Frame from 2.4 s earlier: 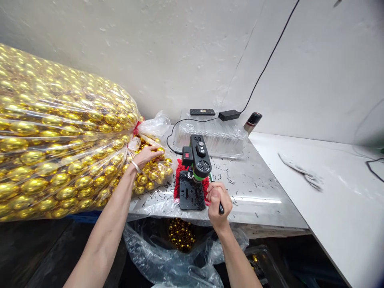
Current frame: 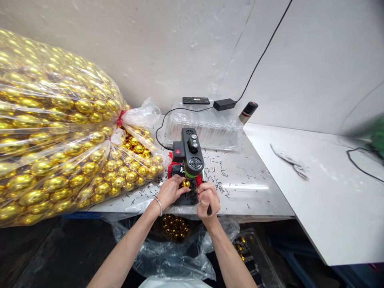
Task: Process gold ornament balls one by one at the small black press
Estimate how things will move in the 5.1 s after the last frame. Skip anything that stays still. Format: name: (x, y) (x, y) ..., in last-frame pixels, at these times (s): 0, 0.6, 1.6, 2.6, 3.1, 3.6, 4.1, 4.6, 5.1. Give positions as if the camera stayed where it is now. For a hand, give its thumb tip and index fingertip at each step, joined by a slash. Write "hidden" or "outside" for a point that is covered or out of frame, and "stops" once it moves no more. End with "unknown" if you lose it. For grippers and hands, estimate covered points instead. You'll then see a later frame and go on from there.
black press lever handle: (209, 210) (217, 204) (215, 206) (222, 199) (216, 205) stops
gold ornament ball: (186, 184) (183, 229) hidden hidden hidden hidden hidden hidden hidden
gold ornament ball: hidden (173, 247) (186, 184) (183, 186) hidden hidden hidden hidden hidden
gold ornament ball: hidden hidden hidden hidden hidden hidden (144, 145) (171, 181) (184, 184)
left hand: (190, 186)/(187, 183) (182, 222)/(183, 231) (189, 187)/(187, 179) (189, 192)/(185, 183) (153, 156)/(153, 153) unknown
right hand: (207, 193)/(200, 201) (211, 185)/(205, 200) (209, 188)/(203, 199) (212, 182)/(207, 196) (210, 186)/(204, 199) (209, 188)/(202, 199) stops

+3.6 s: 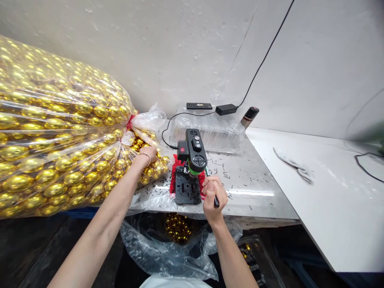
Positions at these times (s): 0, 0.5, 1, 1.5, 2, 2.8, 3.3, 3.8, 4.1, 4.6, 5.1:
gold ornament ball: hidden (150, 146) (174, 180) (187, 184) (189, 185) (185, 227) hidden hidden hidden hidden hidden
gold ornament ball: hidden hidden (165, 189) hidden hidden hidden (175, 217) (182, 186) (186, 184) stops
right hand: (211, 185)/(204, 196) (210, 186)/(204, 197) (210, 186)/(205, 197) (209, 186)/(205, 197) (207, 194)/(200, 199) (213, 180)/(208, 193) (212, 182)/(206, 195) (211, 185)/(205, 196) (210, 186)/(205, 196) (208, 191)/(202, 198) (207, 192)/(201, 198)

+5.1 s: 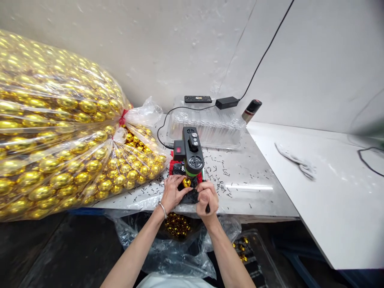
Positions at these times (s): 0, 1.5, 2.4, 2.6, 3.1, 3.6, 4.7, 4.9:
gold ornament ball: hidden hidden (180, 182) (184, 183) (187, 183) (187, 183) hidden hidden
left hand: (190, 186)/(187, 178) (160, 149)/(157, 149) (183, 186)/(181, 178) (186, 187)/(186, 178) (190, 184)/(188, 179) (190, 185)/(188, 178) (183, 182)/(181, 176) (184, 182)/(182, 176)

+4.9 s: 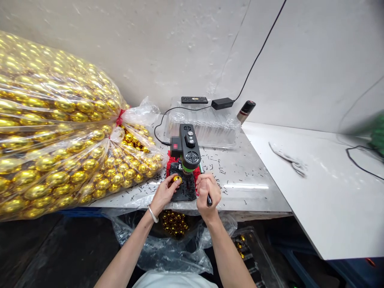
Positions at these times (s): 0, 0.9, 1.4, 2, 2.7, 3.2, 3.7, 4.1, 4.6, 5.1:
gold ornament ball: hidden hidden hidden hidden hidden (145, 145) (146, 158) (172, 178) (179, 178) (183, 181)
gold ornament ball: hidden hidden hidden hidden hidden hidden (140, 168) (167, 187) hidden hidden
left hand: (181, 180)/(179, 175) (186, 183)/(184, 177) (186, 182)/(185, 176) (157, 166)/(160, 162) (160, 151)/(158, 146) (149, 138)/(150, 141) (141, 158)/(149, 154) (172, 175)/(171, 173) (182, 180)/(179, 174) (188, 186)/(185, 177)

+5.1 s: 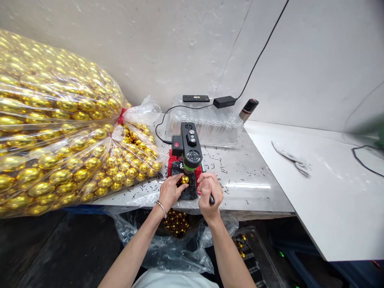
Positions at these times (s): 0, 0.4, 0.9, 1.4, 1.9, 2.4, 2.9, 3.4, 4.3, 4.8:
black press lever handle: (211, 199) (205, 203) (213, 196) (212, 196) (212, 197) (211, 199) (209, 201) (205, 202) (212, 197) (210, 198)
gold ornament ball: hidden hidden hidden (169, 239) (172, 188) (181, 178) (184, 179) (186, 179) hidden hidden
left hand: (189, 185)/(186, 176) (189, 185)/(186, 177) (189, 185)/(185, 176) (176, 220)/(177, 226) (176, 188)/(177, 182) (184, 180)/(182, 173) (187, 183)/(185, 175) (188, 183)/(185, 175) (149, 151)/(149, 150) (158, 154)/(156, 154)
right hand: (206, 183)/(199, 193) (203, 191)/(196, 195) (207, 180)/(201, 191) (207, 179)/(200, 191) (206, 181)/(199, 191) (206, 181)/(200, 193) (204, 186)/(198, 194) (202, 189)/(196, 195) (206, 180)/(202, 193) (206, 181)/(200, 193)

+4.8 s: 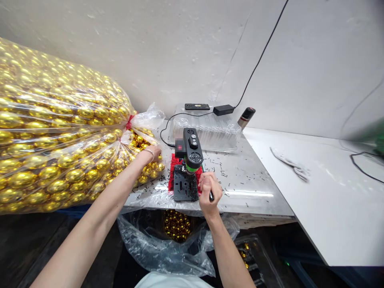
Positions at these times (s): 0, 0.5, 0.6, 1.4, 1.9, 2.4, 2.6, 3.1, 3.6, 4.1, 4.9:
black press lever handle: (211, 196) (211, 196) (212, 197) (213, 196) (213, 197) (206, 202) (201, 201) (213, 193) (213, 194) (216, 189) (207, 201)
gold ornament ball: hidden (154, 150) (152, 157) (178, 181) (186, 182) (187, 182) (187, 183) (184, 218) hidden hidden hidden
gold ornament ball: hidden (146, 160) (145, 168) hidden hidden hidden hidden hidden (174, 207) (181, 180) (187, 183)
left hand: (162, 157)/(159, 157) (155, 150)/(157, 146) (153, 157)/(155, 151) (182, 182)/(180, 176) (188, 185)/(186, 177) (188, 185)/(186, 178) (188, 185)/(186, 178) (187, 214)/(185, 218) (180, 209)/(179, 202) (185, 182)/(182, 176) (189, 186)/(187, 178)
right hand: (207, 180)/(202, 191) (207, 181)/(202, 192) (207, 181)/(202, 192) (207, 180)/(201, 191) (207, 182)/(202, 192) (204, 190)/(198, 194) (200, 191)/(195, 196) (208, 176)/(203, 188) (208, 179)/(202, 190) (210, 173)/(205, 186) (204, 188)/(198, 194)

